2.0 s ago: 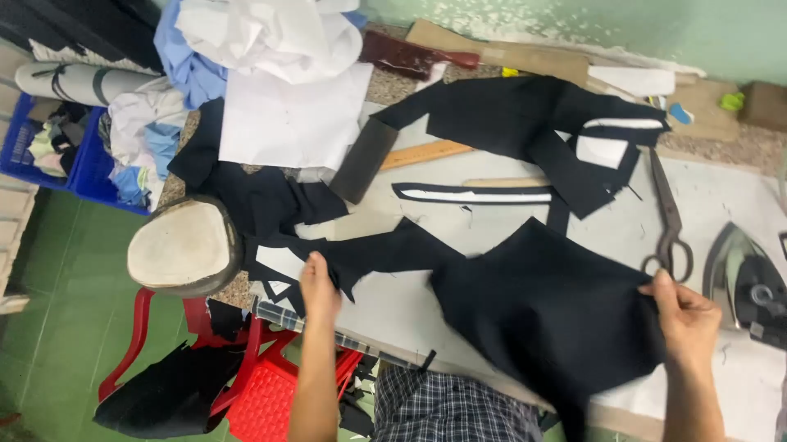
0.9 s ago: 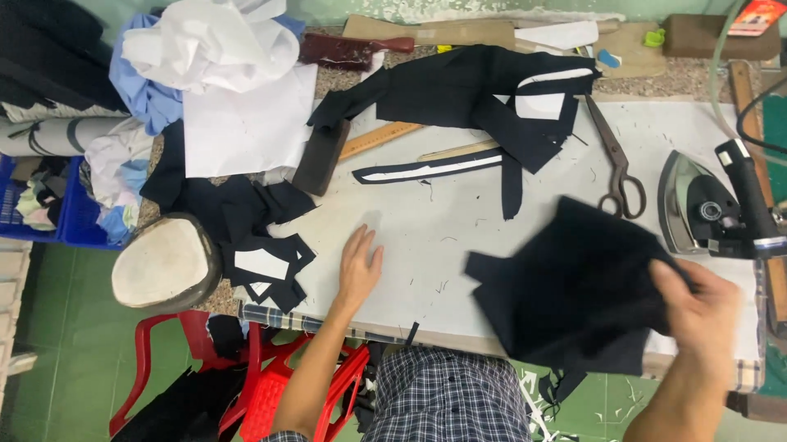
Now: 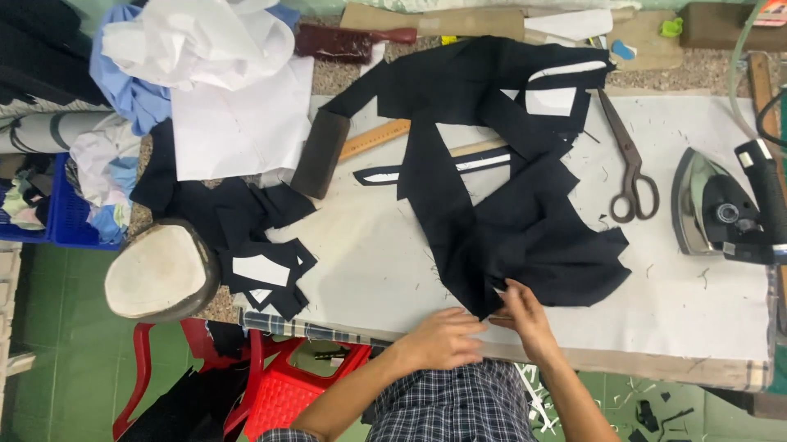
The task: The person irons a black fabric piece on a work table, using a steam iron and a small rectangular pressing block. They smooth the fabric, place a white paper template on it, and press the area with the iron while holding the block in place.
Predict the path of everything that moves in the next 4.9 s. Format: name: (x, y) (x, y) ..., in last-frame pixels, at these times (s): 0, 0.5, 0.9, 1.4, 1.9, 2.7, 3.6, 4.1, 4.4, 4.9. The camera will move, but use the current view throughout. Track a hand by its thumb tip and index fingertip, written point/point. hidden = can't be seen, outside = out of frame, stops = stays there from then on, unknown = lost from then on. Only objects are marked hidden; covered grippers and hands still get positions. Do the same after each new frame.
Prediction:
steam iron: (726, 209) (726, 209) (726, 209) (727, 213) (743, 183) (747, 177) stops
wide black collar piece with white interfacing: (489, 98) (489, 98) (489, 98) (489, 98) (489, 98) (489, 98) (481, 103) (481, 107) (479, 117) (473, 140)
narrow black collar band with white strip: (568, 69) (568, 69) (568, 69) (568, 69) (568, 69) (568, 69) (626, 70) (617, 62) (609, 43) (609, 43)
angular black fabric scrap: (430, 178) (430, 178) (436, 184) (208, 160) (246, 202) hidden hidden hidden hidden hidden
left hand: (479, 360)/(482, 346) (451, 242)/(447, 218) (449, 255)/(449, 247) (266, 202)/(260, 192) (473, 225)/(465, 213) (435, 177)/(439, 173) (455, 113)/(449, 97) (470, 123)/(464, 85) (447, 126)/(438, 102) (435, 143)/(433, 135)
right hand: (512, 291)/(506, 281) (497, 328)/(498, 336) (457, 337)/(458, 336) (752, 216)/(776, 197) outside (457, 99)/(467, 100) (626, 47)/(633, 50) (590, 93)/(606, 88) (527, 108)/(537, 72) (502, 139)/(505, 125)

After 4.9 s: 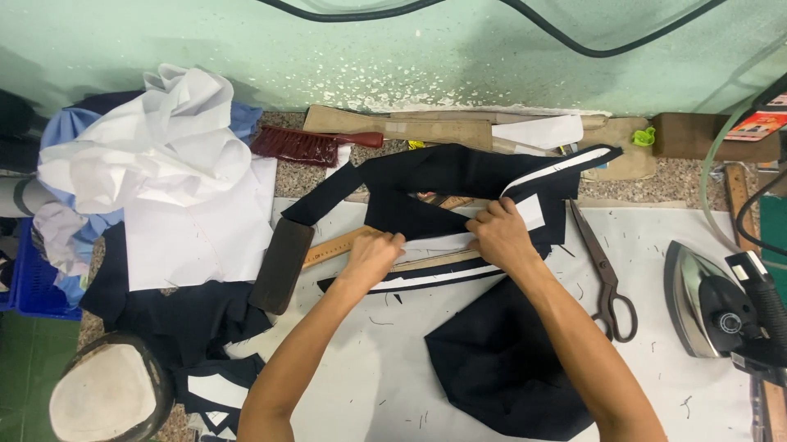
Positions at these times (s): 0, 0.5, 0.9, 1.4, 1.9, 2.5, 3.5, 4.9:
large black fabric piece: (504, 362) (504, 362) (504, 362) (504, 362) (519, 364) (497, 399) (505, 323) (504, 324)
small black cuff pieces with white patches: (218, 392) (218, 392) (218, 392) (218, 392) (218, 392) (218, 392) (218, 392) outside
wide black collar piece with white interfacing: (443, 239) (451, 235) (474, 255) (437, 172) stops
left hand: (401, 251)/(398, 242) (453, 259)/(467, 213) (438, 272)/(440, 265) (428, 227)/(423, 208) outside/(506, 428) (267, 385)/(298, 367) outside/(342, 424) outside
right hand: (471, 246)/(474, 231) (474, 243)/(479, 239) (511, 273)/(518, 263) (519, 258)/(536, 254) outside (686, 430)/(665, 406) outside/(579, 413) outside/(216, 428)

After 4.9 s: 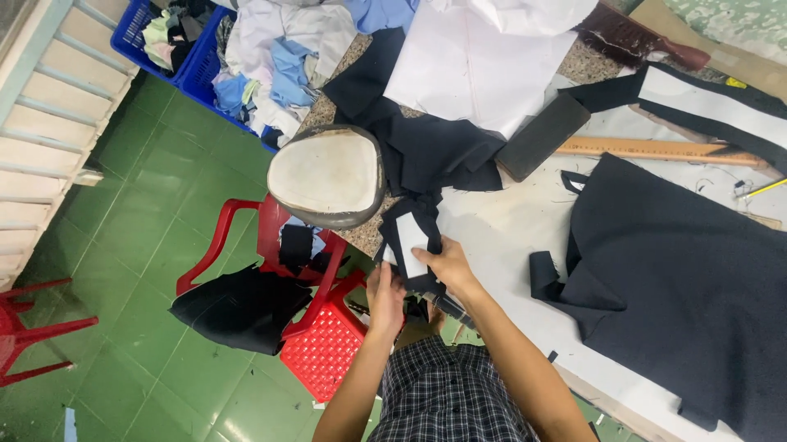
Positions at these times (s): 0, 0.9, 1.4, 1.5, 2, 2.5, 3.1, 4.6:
large black fabric piece: (682, 289) (682, 289) (661, 290) (638, 279) (577, 284) (588, 288) outside (625, 301)
small black cuff pieces with white patches: (409, 243) (426, 56) (452, 74) stops
left hand: (385, 257)/(382, 259) (436, 56)/(430, 59) (571, 283)/(528, 237) (560, 279)/(541, 266) (541, 290)/(553, 268) (570, 320)/(561, 278) (542, 129)/(595, 85) outside/(738, 404)
right hand: (406, 250)/(417, 243) (600, 339)/(621, 333) outside outside outside outside outside outside

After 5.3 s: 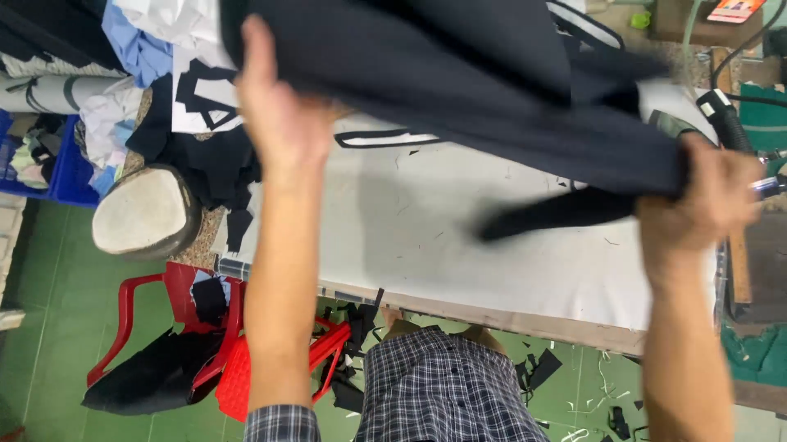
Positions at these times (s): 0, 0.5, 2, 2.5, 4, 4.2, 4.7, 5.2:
large black fabric piece: (467, 86) (416, 208) (420, 254) (418, 269) (411, 259) stops
steam iron: (711, 129) (711, 129) (711, 129) (711, 129) (711, 129) (711, 129) (706, 154) (640, 224)
left hand: (254, 24)/(280, 5) (263, 234)/(254, 230) (378, 293)/(354, 260) (408, 242)/(394, 212) (311, 258)/(287, 232) (324, 258)/(299, 231) (584, 315)/(575, 280) (442, 257)/(427, 228)
right hand: (675, 191)/(687, 134) (594, 312)/(583, 291) (513, 352)/(535, 318) (558, 270)/(572, 269) (518, 320)/(533, 294) (616, 280)/(610, 260) (724, 150)/(738, 126) (652, 217)/(685, 214)

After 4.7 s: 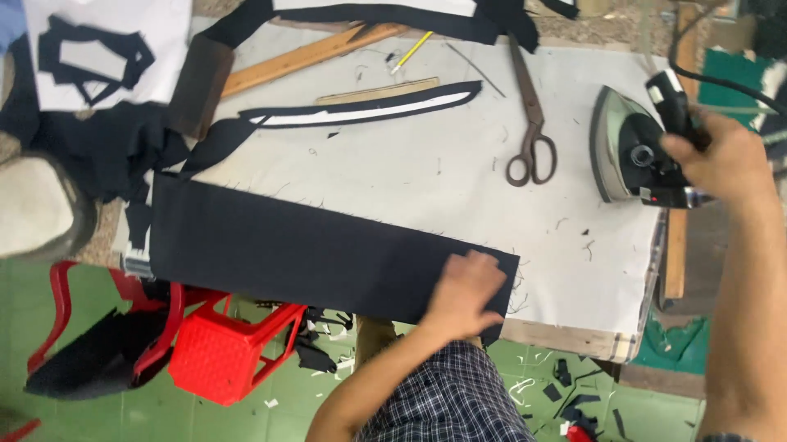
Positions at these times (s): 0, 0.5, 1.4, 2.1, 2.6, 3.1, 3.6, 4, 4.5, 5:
steam iron: (646, 147) (575, 228) (207, 225) (462, 284) (501, 270) (501, 266) stops
narrow black collar band with white strip: outside outside outside outside outside outside outside (365, 46) (372, 43) (388, 9)
left hand: (502, 319)/(497, 282) (359, 258)/(345, 224) (175, 253)/(137, 231) (340, 244)/(323, 210) (373, 112)/(360, 76) outside outside (405, 62)/(408, 62) (358, 57)/(365, 32) outside
right hand: (668, 140)/(688, 110) (578, 220)/(615, 215) (146, 225)/(183, 208) (435, 271)/(461, 268) (484, 263)/(506, 255) (477, 268)/(505, 263) stops

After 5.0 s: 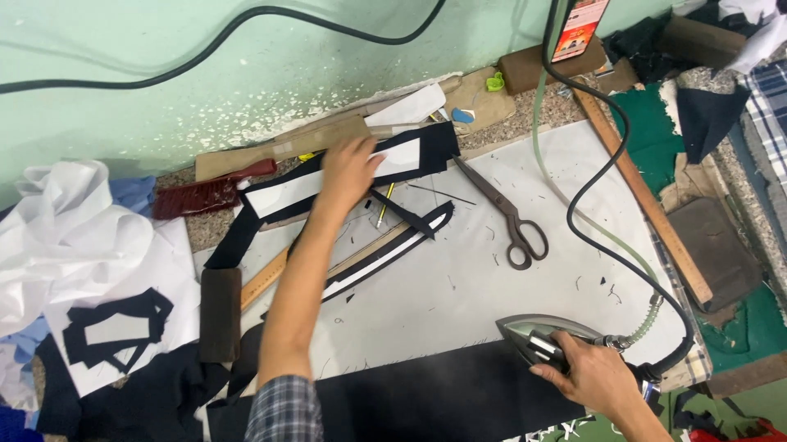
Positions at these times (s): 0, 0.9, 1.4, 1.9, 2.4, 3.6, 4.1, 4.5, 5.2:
steam iron: (553, 349) (557, 345) (557, 352) (558, 358) (495, 395) (412, 430) (558, 331) (557, 278) (520, 298)
white paper templates: (408, 107) (388, 111) (364, 138) (332, 348) outside outside outside (390, 406) (384, 330)
left hand: (384, 156)/(378, 138) (409, 106)/(413, 105) (337, 151)/(349, 163) (298, 348)/(297, 340) outside outside outside (446, 369)/(425, 346) (288, 439)/(258, 430)
right hand: (536, 369)/(559, 346) (534, 370)/(556, 348) (533, 371)/(561, 354) (541, 373)/(554, 344) (482, 422)/(480, 386) (366, 441)/(386, 416) (535, 326)/(553, 307) (538, 276)/(545, 250) (515, 364)/(519, 344)

